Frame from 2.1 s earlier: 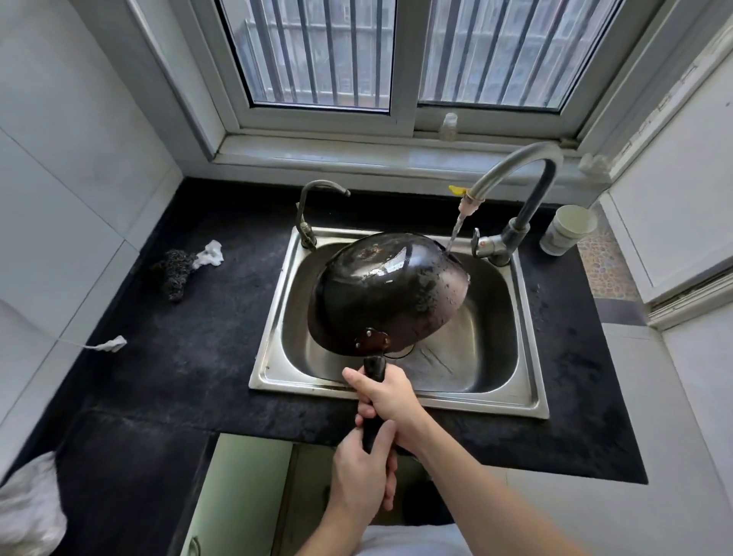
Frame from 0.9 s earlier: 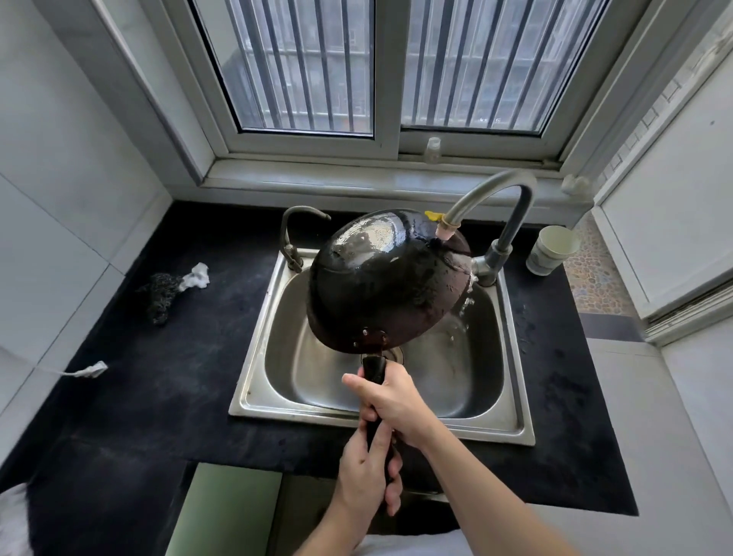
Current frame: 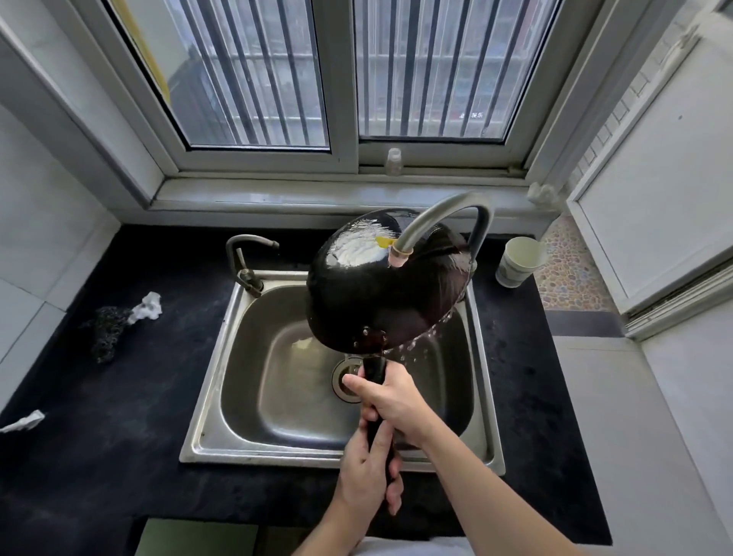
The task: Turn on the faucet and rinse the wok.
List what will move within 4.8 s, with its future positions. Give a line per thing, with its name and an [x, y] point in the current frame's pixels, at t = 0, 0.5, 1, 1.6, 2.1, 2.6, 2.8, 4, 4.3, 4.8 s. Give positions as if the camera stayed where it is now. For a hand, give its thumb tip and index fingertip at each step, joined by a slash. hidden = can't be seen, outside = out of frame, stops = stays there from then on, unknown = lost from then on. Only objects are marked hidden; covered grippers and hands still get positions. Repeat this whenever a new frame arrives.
dark round wok with black handle: [387, 284] [383, 298] [331, 319] [328, 375] [350, 388] [339, 375] [339, 369] [394, 369] stops
left hand: [387, 424]/[397, 429] [386, 444]/[398, 457] [348, 472]/[364, 498] [320, 549]/outside outside [322, 540]/[328, 543] [326, 525]/[336, 545] [357, 525]/[361, 537] [361, 527]/[364, 535] [363, 527]/[367, 530]
right hand: [346, 379]/[361, 384] [341, 398]/[359, 403] [298, 430]/[316, 434] [276, 493]/[292, 500] [296, 489]/[304, 500] [306, 459]/[315, 487] [310, 452]/[321, 487] [346, 453]/[368, 466] [347, 453]/[363, 476] [345, 457]/[360, 483]

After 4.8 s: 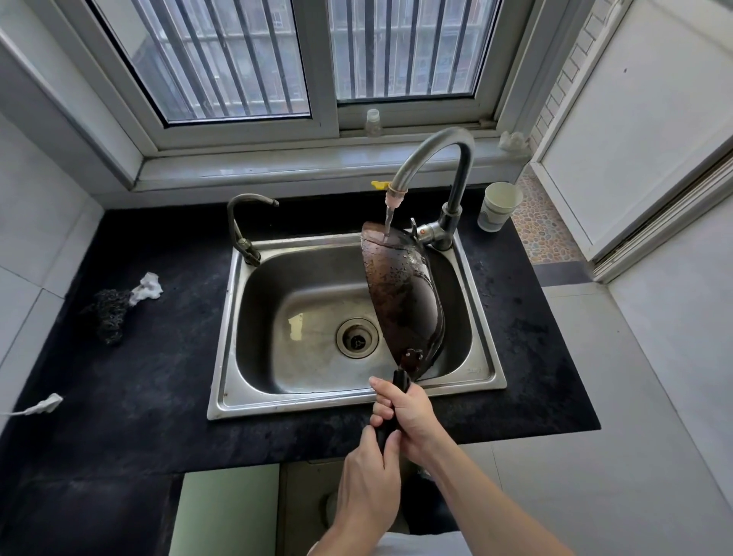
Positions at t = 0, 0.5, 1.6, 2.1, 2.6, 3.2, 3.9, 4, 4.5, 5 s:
dark round wok with black handle: [403, 300] [400, 300] [381, 267] [392, 261] [391, 280] [397, 281] [399, 279] [400, 279] [403, 278] [375, 284]
left hand: [394, 432]/[397, 436] [399, 429]/[396, 431] [386, 409]/[378, 414] [405, 395]/[409, 386] [419, 390]/[425, 387] [441, 387]/[434, 390] [452, 386]/[445, 387] [453, 386]/[445, 385] [456, 382]/[450, 386] [408, 410]/[403, 411]
right hand: [368, 383]/[385, 400] [367, 381]/[385, 396] [349, 359]/[373, 376] [372, 350]/[397, 364] [378, 356]/[401, 363] [389, 353]/[416, 359] [395, 355]/[422, 360] [396, 355]/[421, 359] [399, 351]/[424, 355] [359, 377]/[371, 387]

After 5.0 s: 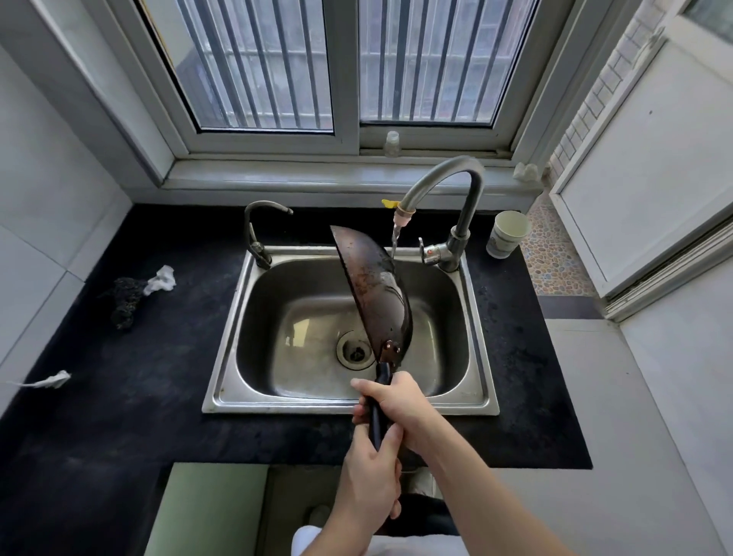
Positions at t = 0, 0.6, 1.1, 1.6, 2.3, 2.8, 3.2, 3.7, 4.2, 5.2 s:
dark round wok with black handle: [376, 297] [334, 314] [323, 321] [333, 313] [353, 317] [352, 317] [351, 317] [350, 316] [349, 319] [326, 328]
left hand: [394, 424]/[390, 425] [360, 463]/[364, 465] [330, 453]/[337, 474] [329, 451]/[339, 468] [349, 443]/[357, 458] [356, 442]/[356, 465] [356, 439]/[355, 462] [355, 439]/[355, 453] [362, 445]/[366, 460] [334, 456]/[336, 491]
right hand: [351, 387]/[362, 397] [315, 411]/[328, 413] [298, 415]/[309, 426] [304, 414]/[316, 425] [329, 413]/[339, 424] [413, 329]/[414, 330] [426, 276]/[411, 240] [439, 283]/[430, 237] [391, 355]/[395, 320] [300, 423]/[314, 435]

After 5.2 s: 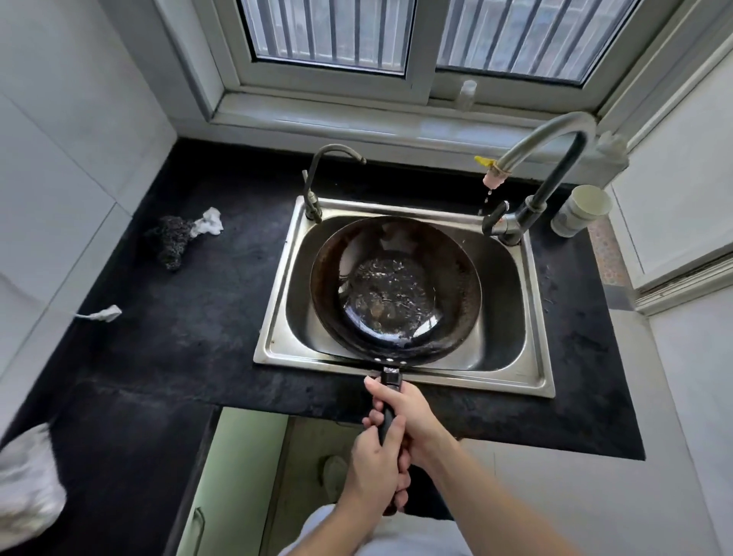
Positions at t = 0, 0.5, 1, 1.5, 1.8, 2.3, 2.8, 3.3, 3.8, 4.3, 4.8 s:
dark round wok with black handle: [395, 291] [392, 275] [385, 287] [393, 260] [377, 278] [406, 255] [392, 283] [402, 261] [426, 289] [398, 293] [418, 285]
left hand: [398, 420]/[401, 454] [381, 416]/[386, 452] [384, 427]/[385, 464] [397, 394]/[405, 431] [388, 413]/[396, 452] [407, 393]/[413, 425] [397, 420]/[403, 454] [397, 399]/[403, 433] [415, 418]/[417, 451] [386, 432]/[388, 469] [415, 426]/[423, 462]
right hand: [362, 384]/[378, 397] [351, 381]/[363, 386] [352, 395]/[364, 400] [364, 370]/[376, 373] [355, 390]/[366, 392] [374, 368]/[386, 367] [363, 395]/[376, 398] [363, 376]/[377, 377] [382, 394]/[395, 397] [353, 403]/[368, 414] [379, 400]/[406, 412]

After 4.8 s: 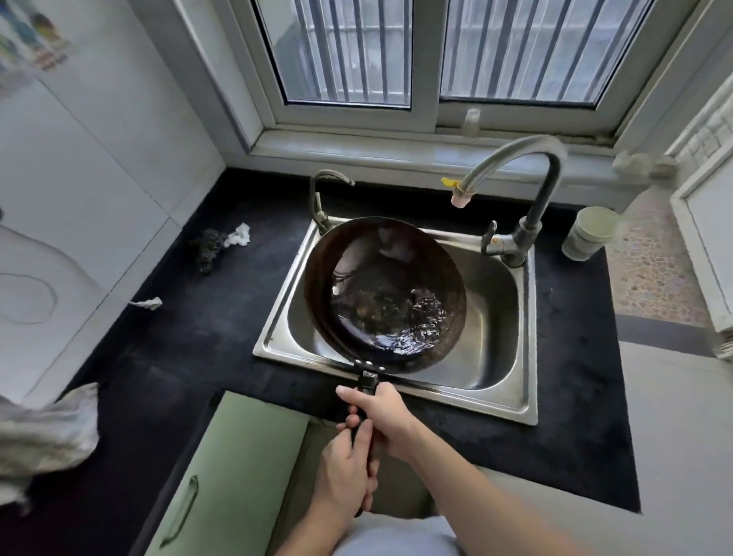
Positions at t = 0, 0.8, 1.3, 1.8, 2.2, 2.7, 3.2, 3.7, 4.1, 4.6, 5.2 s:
dark round wok with black handle: [385, 295] [388, 297] [361, 278] [364, 299] [375, 292] [368, 294] [395, 291] [399, 290] [407, 292] stops
left hand: [366, 425]/[369, 460] [377, 442]/[382, 470] [384, 434]/[394, 459] [372, 446]/[390, 480] [375, 443]/[392, 476] [373, 448]/[393, 479] [388, 449]/[401, 483] [392, 446]/[398, 473] [398, 447]/[404, 477] [397, 447]/[396, 466] [394, 445]/[397, 472]
right hand: [336, 396]/[357, 410] [344, 411]/[367, 415] [337, 408]/[356, 412] [335, 412]/[355, 424] [339, 402]/[356, 415] [336, 407]/[354, 416] [353, 405]/[368, 408] [356, 406]/[371, 406] stops

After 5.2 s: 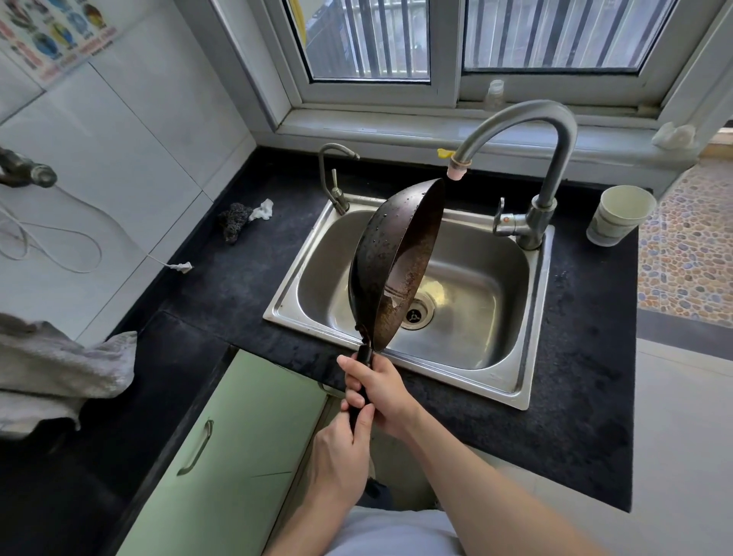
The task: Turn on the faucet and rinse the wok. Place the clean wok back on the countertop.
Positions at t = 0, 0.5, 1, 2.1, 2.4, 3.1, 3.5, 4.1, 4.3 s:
dark round wok with black handle: [395, 263] [373, 263] [345, 252] [315, 295] [222, 385] outside hidden hidden hidden
left hand: [364, 404]/[366, 430] [342, 403]/[334, 432] [313, 384]/[309, 411] [358, 453]/[371, 496] [311, 555]/outside outside unknown
right hand: [338, 362]/[354, 369] [313, 352]/[329, 360] [295, 338]/[307, 350] [316, 429]/[332, 427] [265, 538]/[288, 534] outside unknown

